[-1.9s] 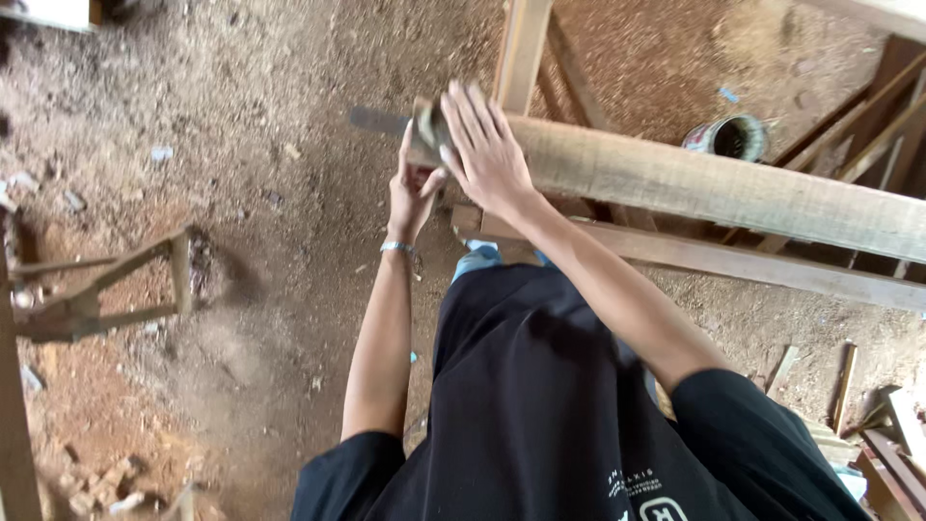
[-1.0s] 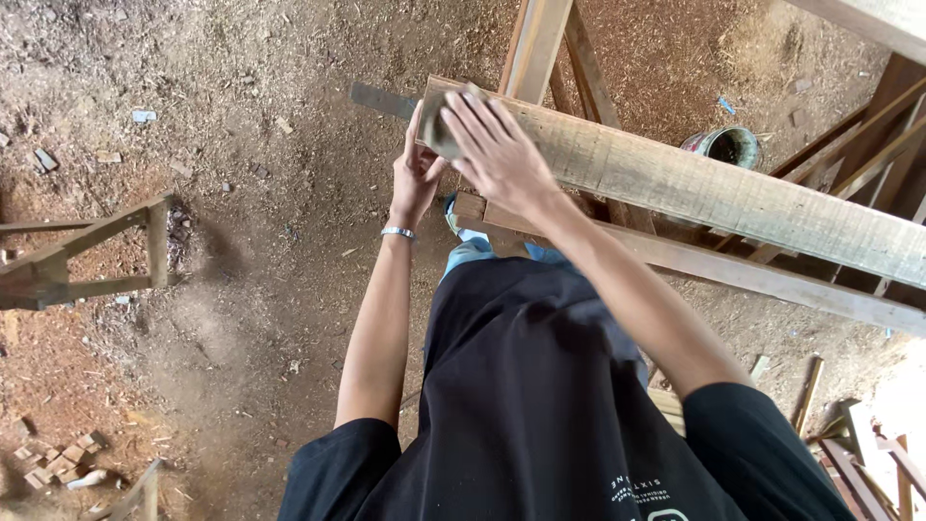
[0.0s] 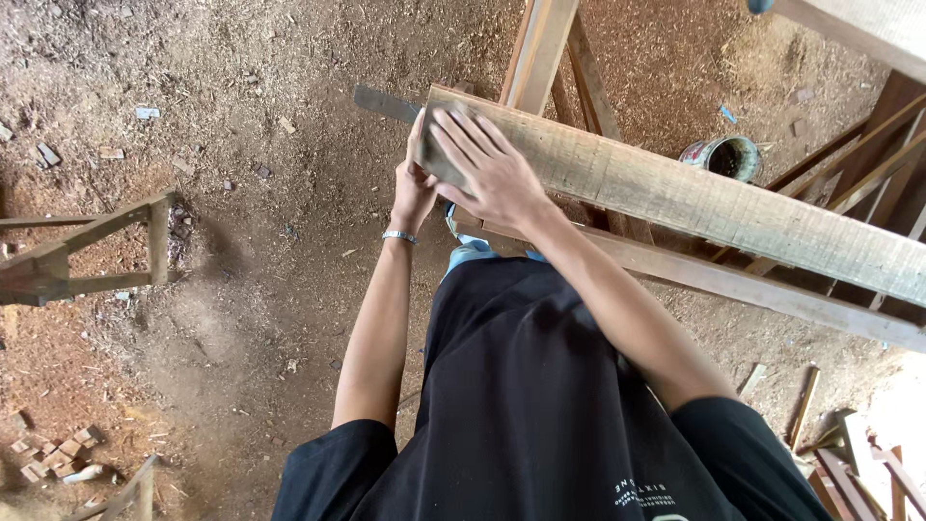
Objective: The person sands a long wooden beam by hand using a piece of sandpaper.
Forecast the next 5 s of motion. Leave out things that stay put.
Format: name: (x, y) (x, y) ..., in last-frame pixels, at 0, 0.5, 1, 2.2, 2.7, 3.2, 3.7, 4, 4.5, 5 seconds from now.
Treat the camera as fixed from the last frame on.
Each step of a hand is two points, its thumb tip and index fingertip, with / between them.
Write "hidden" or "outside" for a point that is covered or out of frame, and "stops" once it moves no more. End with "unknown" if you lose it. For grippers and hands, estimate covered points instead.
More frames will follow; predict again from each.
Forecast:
folded piece of sandpaper: (443, 142) (448, 142) (466, 144) (440, 144) (479, 154) (450, 129) (454, 140) (488, 123) (581, 136) (659, 154)
left hand: (440, 166)/(421, 117) (440, 173)/(419, 122) (445, 171)/(421, 122) (444, 163)/(445, 147) (451, 168)/(416, 116) (442, 161)/(421, 119) (434, 164)/(402, 122) (445, 163)/(409, 118) (457, 165)/(439, 124) (582, 172)/(588, 145)
right hand: (434, 187)/(434, 124) (437, 187)/(442, 121) (455, 183)/(459, 118) (428, 194)/(443, 120) (473, 189)/(461, 130) (448, 169)/(448, 117) (439, 170)/(443, 118) (466, 144)/(482, 92) (558, 144)/(583, 104) (634, 163)/(668, 127)

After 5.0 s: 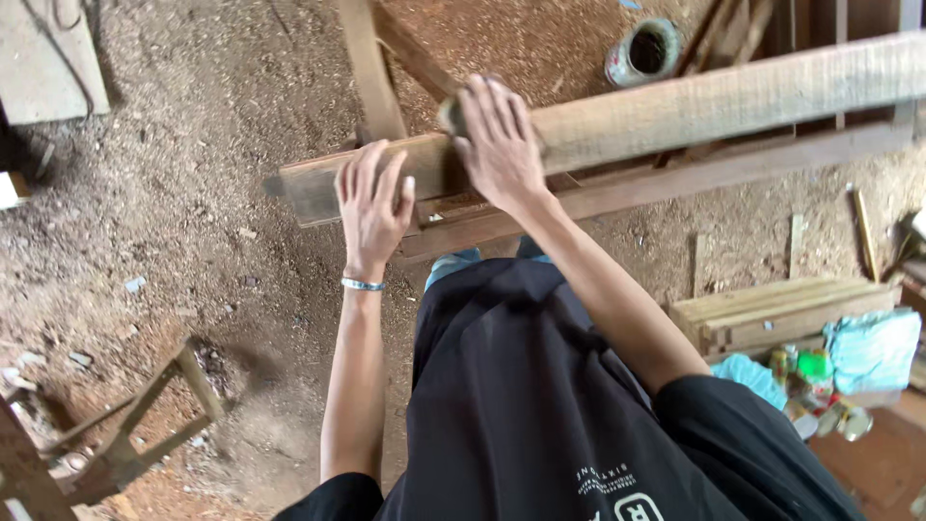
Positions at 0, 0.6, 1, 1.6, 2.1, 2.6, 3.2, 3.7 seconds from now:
long wooden beam: (615, 127) (615, 127) (615, 127) (593, 83) (566, 50) (566, 45) (586, 99) (568, 127)
folded piece of sandpaper: (477, 119) (552, 103) (597, 100) (688, 18) hidden hidden hidden hidden
left hand: (407, 176)/(398, 150) (487, 171)/(458, 127) (514, 173)/(502, 120) (493, 152)/(508, 73) (501, 92)/(496, 21) (509, 88)/(472, 39) (522, 129)/(496, 80) (531, 146)/(494, 101)
right hand: (460, 139)/(470, 90) (523, 134)/(539, 77) (578, 133)/(594, 77) (674, 39)/(693, 5) outside/(697, 19) outside/(683, 9) (678, 7)/(685, 67) (674, 34)/(703, 86)

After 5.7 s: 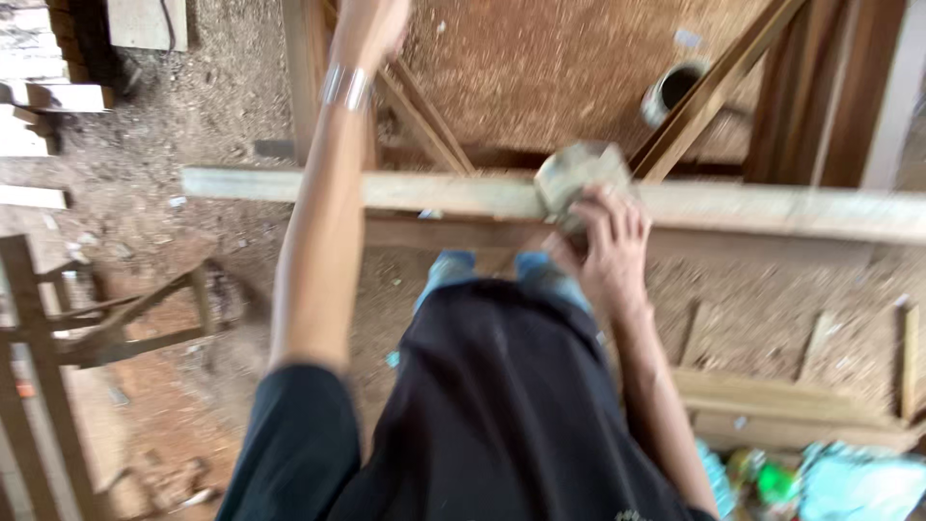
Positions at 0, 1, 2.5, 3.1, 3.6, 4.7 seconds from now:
long wooden beam: (557, 200) (454, 193) (561, 176) (602, 170) (642, 174) (618, 203)
folded piece of sandpaper: (582, 179) (546, 172) (766, 155) outside outside (765, 185)
scraper tool with black and orange handle: hidden (353, 250) (511, 248) (718, 234) (921, 234) (511, 31)
left hand: (379, 13)/outside (374, 267)/(364, 245) (509, 265)/(498, 243) (691, 256)/(678, 229) (866, 246)/(858, 218) (517, 42)/(498, 6)
right hand: (550, 244)/(576, 207) (539, 204)/(541, 180) (769, 190)/(778, 159) (890, 197)/outside outside (743, 225)/(770, 191)

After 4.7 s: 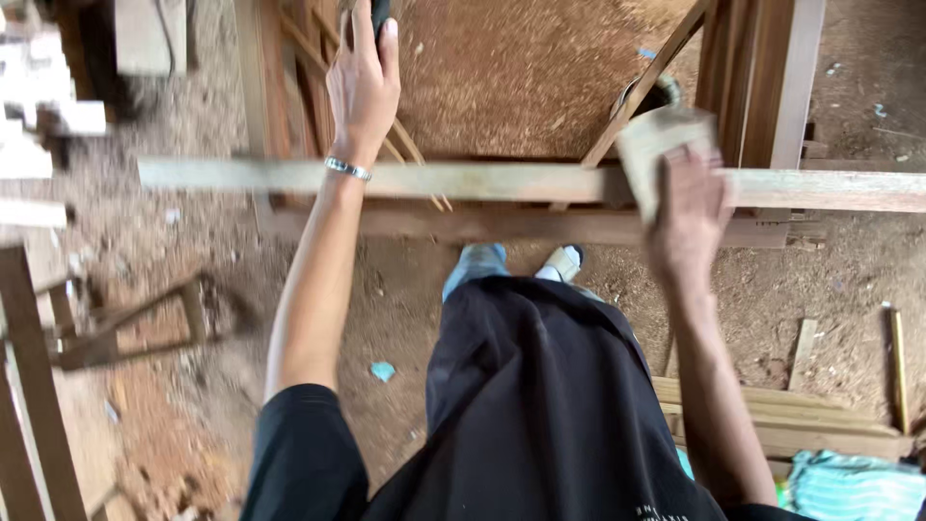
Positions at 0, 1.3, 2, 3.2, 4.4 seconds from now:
long wooden beam: (528, 182) (427, 185) (437, 184) (484, 178) (482, 178)
folded piece of sandpaper: (666, 151) (446, 152) (556, 187) (716, 177) (830, 145)
scraper tool with black and orange handle: (379, 14) outside stops
left hand: (390, 26)/outside (433, 161)/(447, 153) (460, 212)/(457, 163) (478, 205)/(449, 162) (476, 208)/(437, 166)
right hand: (655, 195)/(668, 154) (467, 169)/(491, 142) (550, 190)/(566, 158) (708, 197)/(713, 161) (792, 159)/(795, 130)

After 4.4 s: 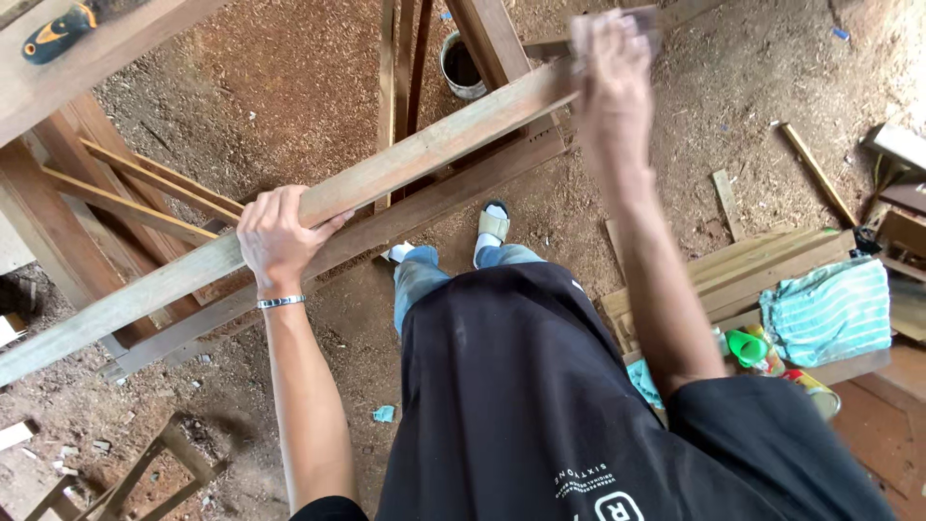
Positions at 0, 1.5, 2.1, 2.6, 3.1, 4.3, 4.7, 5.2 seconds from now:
long wooden beam: (347, 190) (336, 201) stops
folded piece of sandpaper: (615, 36) (543, 77) (586, 85) (620, 74) (639, 64) (627, 64) (634, 47) (620, 62)
right hand: (592, 61)/(584, 35) (537, 103)/(540, 69) (578, 109)/(588, 73) (602, 99)/(612, 66) (607, 89)/(620, 56) (632, 84)/(639, 51) (638, 68)/(640, 51) (632, 64)/(638, 39)

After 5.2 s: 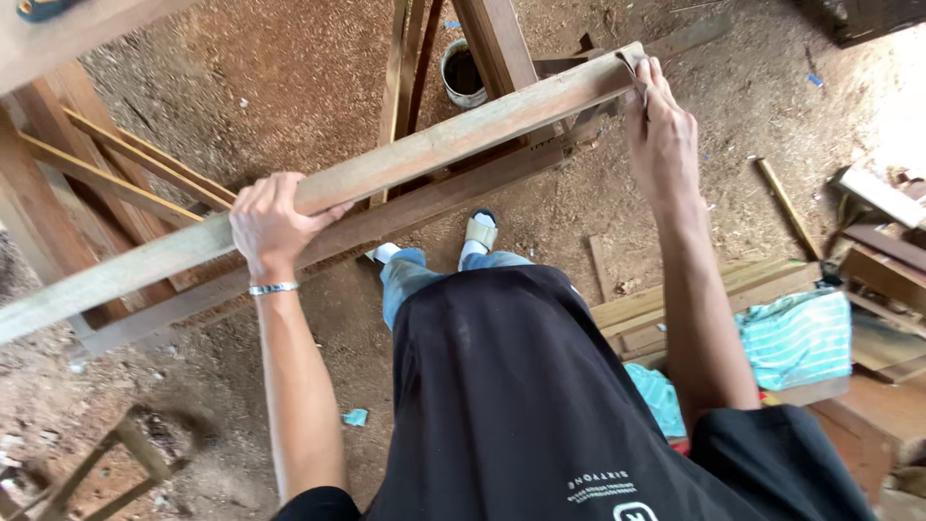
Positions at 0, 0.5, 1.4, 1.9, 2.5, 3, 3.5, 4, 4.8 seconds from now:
long wooden beam: (340, 182) (341, 183) (339, 182) (327, 187) (294, 200) (264, 218) (251, 222) (245, 222) (256, 218)
folded piece of sandpaper: (634, 72) (634, 75) (557, 107) (562, 121) (531, 107) (473, 138) (435, 143) (400, 141) (454, 153)
left hand: (355, 210)/(299, 185) (352, 208)/(301, 184) (353, 206)/(300, 183) (348, 207)/(294, 186) (336, 217)/(287, 189) (321, 225)/(275, 193) stops
right hand: (645, 75)/(652, 53) (636, 85)/(651, 55) (560, 128)/(563, 95) (563, 142)/(544, 119) (506, 136)/(516, 104) (455, 162)/(454, 132) (413, 162)/(421, 133) (387, 163)/(398, 129) (443, 175)/(428, 149)

